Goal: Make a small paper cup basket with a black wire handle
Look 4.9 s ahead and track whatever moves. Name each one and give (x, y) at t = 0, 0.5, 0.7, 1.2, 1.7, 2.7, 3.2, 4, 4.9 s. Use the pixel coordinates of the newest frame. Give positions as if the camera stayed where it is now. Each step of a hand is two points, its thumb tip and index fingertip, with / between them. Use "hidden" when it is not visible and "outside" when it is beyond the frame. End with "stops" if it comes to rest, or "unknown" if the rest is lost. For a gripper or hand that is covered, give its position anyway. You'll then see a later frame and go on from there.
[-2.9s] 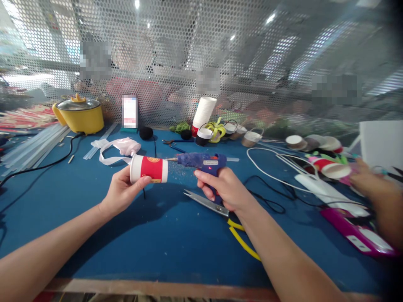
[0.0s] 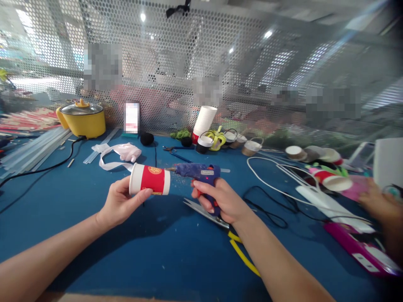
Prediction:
red and white paper cup: (150, 180) (148, 182) (156, 185) (162, 198) (165, 192) (160, 194) stops
blue hot glue gun: (200, 174) (210, 163) (206, 161) (201, 169) (204, 175) stops
black yarn strand: (144, 204) (144, 204) (144, 204) (144, 204) (144, 204) (163, 160) (170, 168) (169, 167) (180, 175)
left hand: (150, 191)/(150, 184) (147, 176)/(150, 172) (153, 173)/(157, 173) (176, 176)/(170, 179) (158, 174)/(158, 172) (160, 163)/(161, 159) (169, 168)/(167, 167) (170, 165)/(167, 165) (173, 175)/(173, 177)
right hand: (193, 181)/(194, 196) (202, 170)/(205, 174) (203, 165)/(207, 175) (204, 169)/(211, 172) (172, 177)/(169, 181) (167, 176)/(167, 176) (167, 176)/(168, 177) (171, 165)/(163, 163) (185, 172)/(181, 171)

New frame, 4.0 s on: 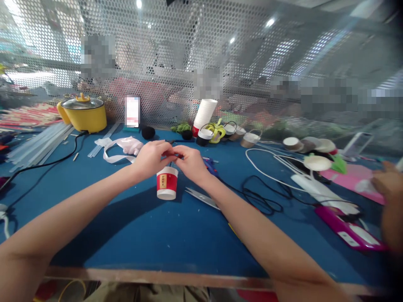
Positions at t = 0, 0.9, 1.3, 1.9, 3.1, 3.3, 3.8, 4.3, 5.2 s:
black yarn strand: (173, 157) (183, 164) (168, 168) (163, 176) (163, 194) stops
left hand: (173, 156)/(170, 156) (176, 166)/(176, 168) (161, 169)/(160, 171) (156, 176)/(154, 178) (155, 193)/(153, 195) stops
right hand: (173, 157)/(165, 155) (186, 162)/(183, 162) (174, 171)/(171, 170) (170, 174)/(169, 174) (173, 191)/(173, 193) (174, 192)/(174, 196) stops

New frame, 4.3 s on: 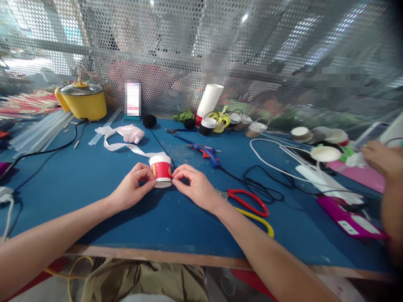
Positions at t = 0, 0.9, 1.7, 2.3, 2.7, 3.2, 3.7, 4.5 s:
black yarn strand: (164, 181) (164, 181) (163, 181) (164, 181) (163, 181) (164, 182) (163, 182) (167, 172)
left hand: (155, 180)/(153, 184) (156, 180)/(153, 184) (155, 180)/(152, 185) (156, 180)/(152, 185) (156, 181)/(152, 185) (156, 181)/(151, 185) (159, 181)/(152, 184) (158, 183)/(145, 181)
right hand: (175, 180)/(175, 184) (174, 180)/(174, 185) (174, 180)/(175, 184) (174, 180)/(175, 185) (174, 180)/(175, 184) (174, 183)/(173, 186) (175, 183)/(175, 188) (179, 171)/(178, 177)

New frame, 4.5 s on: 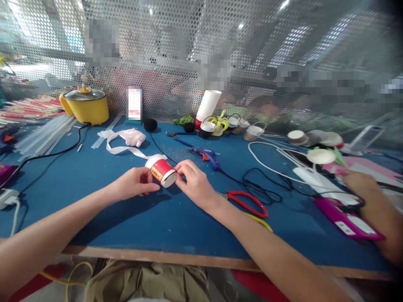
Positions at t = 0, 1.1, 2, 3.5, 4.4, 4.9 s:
left hand: (160, 185)/(147, 184) (162, 165)/(164, 166) (163, 168)/(164, 171) (162, 167)/(164, 169) stops
right hand: (180, 174)/(179, 179) (176, 167)/(175, 172) (176, 171)/(177, 174) (176, 164)/(177, 175) (173, 174)/(172, 179) (173, 174)/(172, 179)

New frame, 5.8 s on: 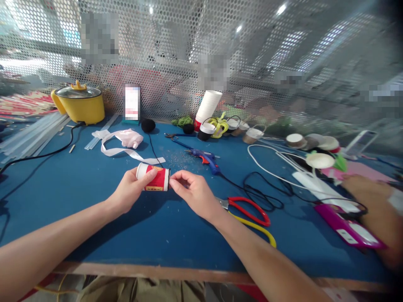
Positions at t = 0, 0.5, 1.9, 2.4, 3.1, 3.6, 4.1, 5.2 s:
red and white paper cup: (154, 178) (153, 177) (153, 153) (153, 155) stops
blue hot glue gun: (206, 158) (206, 158) (218, 144) (212, 163) (211, 165) stops
black yarn strand: (169, 176) (168, 176) (170, 151) stops
left hand: (158, 169)/(158, 173) (158, 168)/(158, 172) (152, 140)/(152, 144) (150, 145)/(152, 142) stops
right hand: (171, 180)/(169, 184) (171, 181)/(168, 184) (207, 155)/(205, 159) (197, 171)/(199, 180) (196, 173)/(203, 188) (195, 174)/(201, 187) (195, 173)/(200, 186) (194, 174)/(197, 185)

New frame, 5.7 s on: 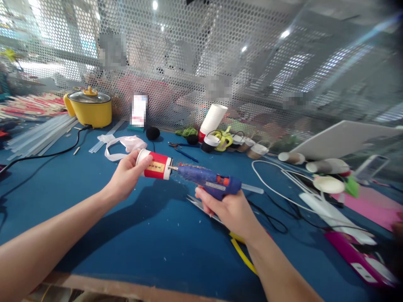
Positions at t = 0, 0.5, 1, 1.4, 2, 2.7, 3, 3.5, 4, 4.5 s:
blue hot glue gun: (211, 180) (213, 180) (210, 179) (210, 181) (215, 179) (210, 182) (214, 182) (210, 183) (210, 183) (224, 167)
left hand: (154, 156)/(156, 150) (153, 155)/(156, 150) (154, 157)/(156, 150) (153, 154)/(156, 150) (153, 157)/(155, 156) (152, 157)/(156, 156) (153, 157)/(156, 154) (152, 157)/(155, 157) (153, 157)/(155, 156) (157, 166)/(157, 160)
right hand: (197, 188)/(201, 202) (197, 189)/(200, 202) (197, 188)/(201, 202) (196, 190)/(201, 203) (198, 188)/(200, 200) (196, 191)/(196, 202) (197, 190)/(199, 202) (195, 192)/(200, 201) (195, 192)/(201, 202) (210, 175)/(206, 176)

